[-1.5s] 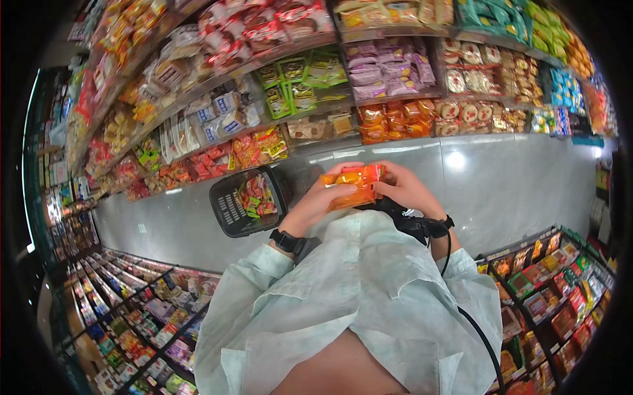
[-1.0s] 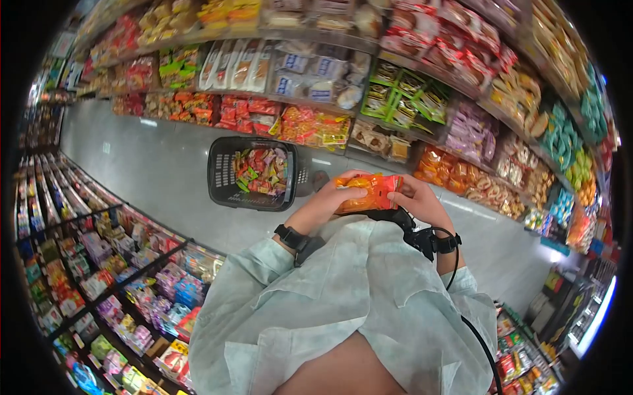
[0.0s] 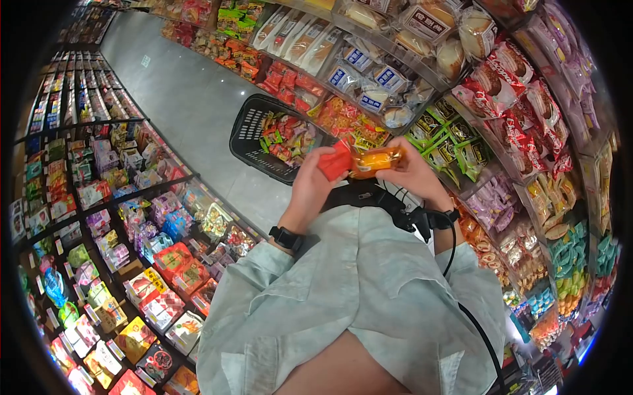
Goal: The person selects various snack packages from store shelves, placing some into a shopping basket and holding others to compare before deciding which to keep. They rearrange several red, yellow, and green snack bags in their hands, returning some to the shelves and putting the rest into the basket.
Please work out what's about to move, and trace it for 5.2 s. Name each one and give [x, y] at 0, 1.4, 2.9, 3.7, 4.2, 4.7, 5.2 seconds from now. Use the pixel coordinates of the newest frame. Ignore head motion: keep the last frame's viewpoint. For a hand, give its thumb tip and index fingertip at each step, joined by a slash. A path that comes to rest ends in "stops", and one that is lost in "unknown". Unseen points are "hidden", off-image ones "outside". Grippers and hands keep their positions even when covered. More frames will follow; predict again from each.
orange snack packet: [377, 160] [399, 244] [415, 249] [463, 230] [456, 215] hidden hidden
red snack packet: [335, 162] [306, 90] hidden hidden hidden hidden hidden
left hand: [317, 154]/[332, 148] [307, 106]/[307, 94] [278, 234]/[280, 233] [284, 276]/[287, 277] [311, 306]/[313, 307] [298, 288]/[301, 289] [292, 287]/[295, 288]
right hand: [380, 173]/[386, 152] [396, 247]/[406, 246] [414, 253]/[415, 246] [456, 228]/[461, 233] [449, 216]/[456, 213] [431, 227]/[433, 227] [423, 215]/[431, 207]

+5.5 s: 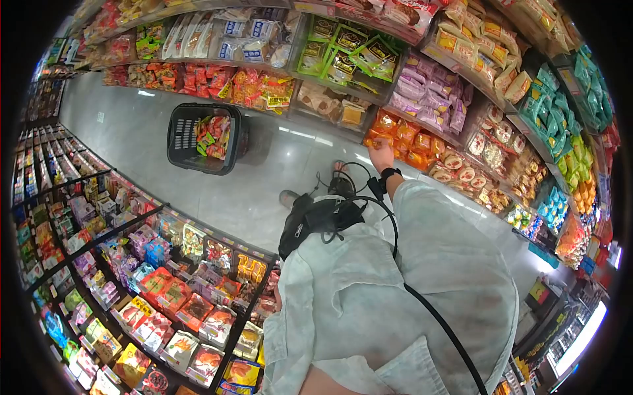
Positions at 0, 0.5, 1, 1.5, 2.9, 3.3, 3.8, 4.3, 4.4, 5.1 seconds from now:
red snack packet: hidden hidden hidden hidden hidden hidden [190, 133] [115, 166] [112, 177] [115, 224]
red snack packet: hidden hidden hidden hidden hidden hidden [191, 124] [116, 156] [108, 166] [114, 207]
red snack packet: hidden hidden hidden hidden hidden hidden [191, 130] [116, 170] [109, 181] [117, 223]
left hand: [279, 277]/[281, 278] [271, 267]/[274, 268] [275, 274]/[277, 273] [247, 264]/[250, 262] [185, 186]/[182, 182] [185, 185]/[183, 182] [182, 183]/[180, 181] [126, 171]/[133, 162] [112, 176]/[120, 167] [110, 225]/[111, 215]
right hand: [370, 147]/[376, 140] [372, 153]/[374, 146] [356, 171]/[357, 174] [280, 154]/[282, 156] [211, 134]/[208, 124] [215, 135]/[211, 127] [189, 133]/[191, 124] [114, 172]/[118, 154] [107, 183]/[110, 164] [115, 227]/[115, 200]

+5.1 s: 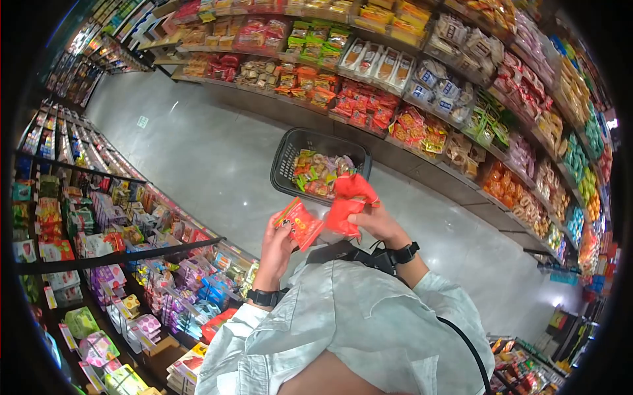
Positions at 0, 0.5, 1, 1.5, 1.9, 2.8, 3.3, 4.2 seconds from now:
red snack packet: [300, 223] [306, 234] [344, 233] [411, 250] [439, 248] [363, 108] [361, 110] hidden
red snack packet: [355, 189] [373, 210] [378, 240] [440, 255] [459, 251] [493, 179] [489, 161] [481, 140]
red snack packet: [343, 216] [363, 241] [372, 257] [434, 277] [450, 268] [484, 192] [482, 172] [489, 147]
left hand: [289, 223]/[287, 210] [294, 229]/[300, 219] [332, 229]/[340, 214] [403, 248]/[404, 238] [434, 246]/[434, 236] [363, 109]/[362, 106] [363, 115]/[352, 103] [477, 132]/[474, 133]
right hand: [349, 219]/[346, 182] [376, 230]/[360, 213] [358, 259]/[380, 230] [429, 266]/[435, 245] [449, 257]/[454, 241] [486, 183]/[486, 176] [484, 164]/[483, 159] [486, 152]/[484, 128]

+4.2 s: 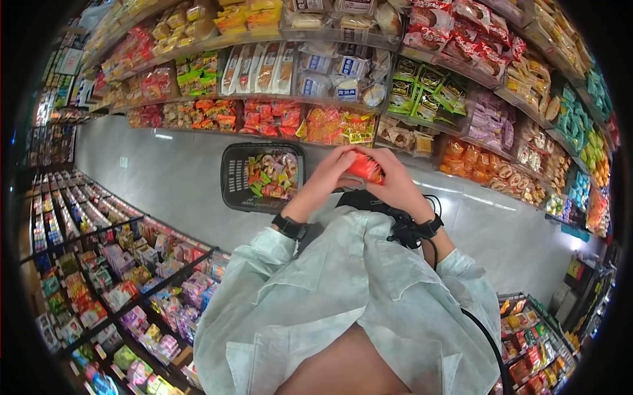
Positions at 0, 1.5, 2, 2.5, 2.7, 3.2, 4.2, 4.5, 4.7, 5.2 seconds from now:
red snack packet: [362, 164] [263, 122] hidden hidden hidden hidden hidden hidden hidden hidden
red snack packet: [375, 175] [360, 148] [348, 125] [344, 104] [348, 109] [355, 134] [247, 128] [252, 116] [251, 117] hidden
left hand: [351, 157]/[357, 150] [269, 123]/[264, 122] [273, 117]/[271, 114] [344, 119]/[343, 105] [342, 117]/[345, 111] [349, 145]/[349, 136] [243, 131]/[248, 131] [248, 112]/[252, 114] [249, 117]/[252, 121] [255, 169]/[253, 172]
right hand: [372, 181]/[364, 146] [350, 143]/[355, 129] [354, 103]/[354, 104] [358, 98]/[352, 90] [367, 102]/[362, 99] [371, 121]/[367, 116] [401, 92]/[403, 87] [398, 124]/[403, 120] [400, 127]/[406, 123] [468, 153]/[467, 145]

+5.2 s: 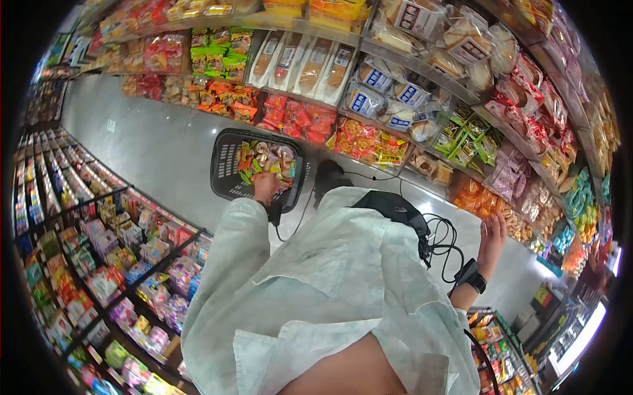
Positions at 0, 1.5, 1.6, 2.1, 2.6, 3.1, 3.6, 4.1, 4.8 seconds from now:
left hand: [273, 173]/[271, 177] [306, 310]/[310, 310] [302, 317]/[306, 318] [275, 302]/[278, 302] [240, 272]/[243, 271] [237, 224]/[233, 217] [240, 215]/[239, 217] stops
right hand: [497, 219]/[497, 210] [411, 240]/[410, 236] [405, 243]/[405, 239] [352, 216]/[352, 214] [310, 178]/[310, 175] [253, 163]/[254, 161] [253, 181]/[250, 177] [259, 181]/[247, 175] [266, 182]/[257, 177]

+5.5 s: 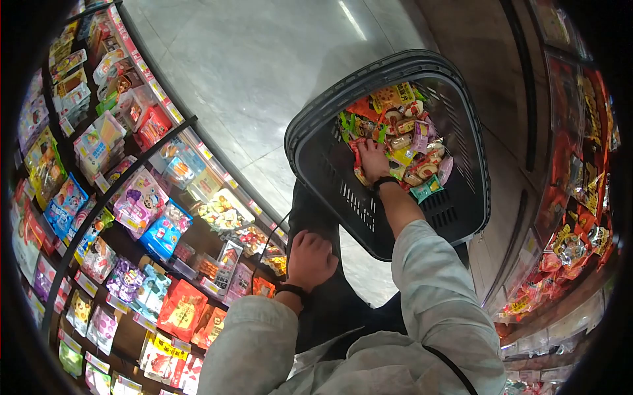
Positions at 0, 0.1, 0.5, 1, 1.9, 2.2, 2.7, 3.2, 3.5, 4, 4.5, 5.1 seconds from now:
bunch of red snack packets: [358, 153] [357, 153] [369, 158] [392, 233] outside outside outside outside outside outside outside [546, 312]
left hand: [332, 255]/[327, 253] [331, 254]/[326, 253] [331, 251]/[327, 250] [322, 245]/[315, 246] outside outside outside outside outside outside outside [536, 320]/[546, 303]
right hand: [367, 158]/[361, 143] [365, 160]/[361, 142] [368, 168]/[373, 147] [383, 247]/[395, 222] outside outside outside outside outside outside outside outside

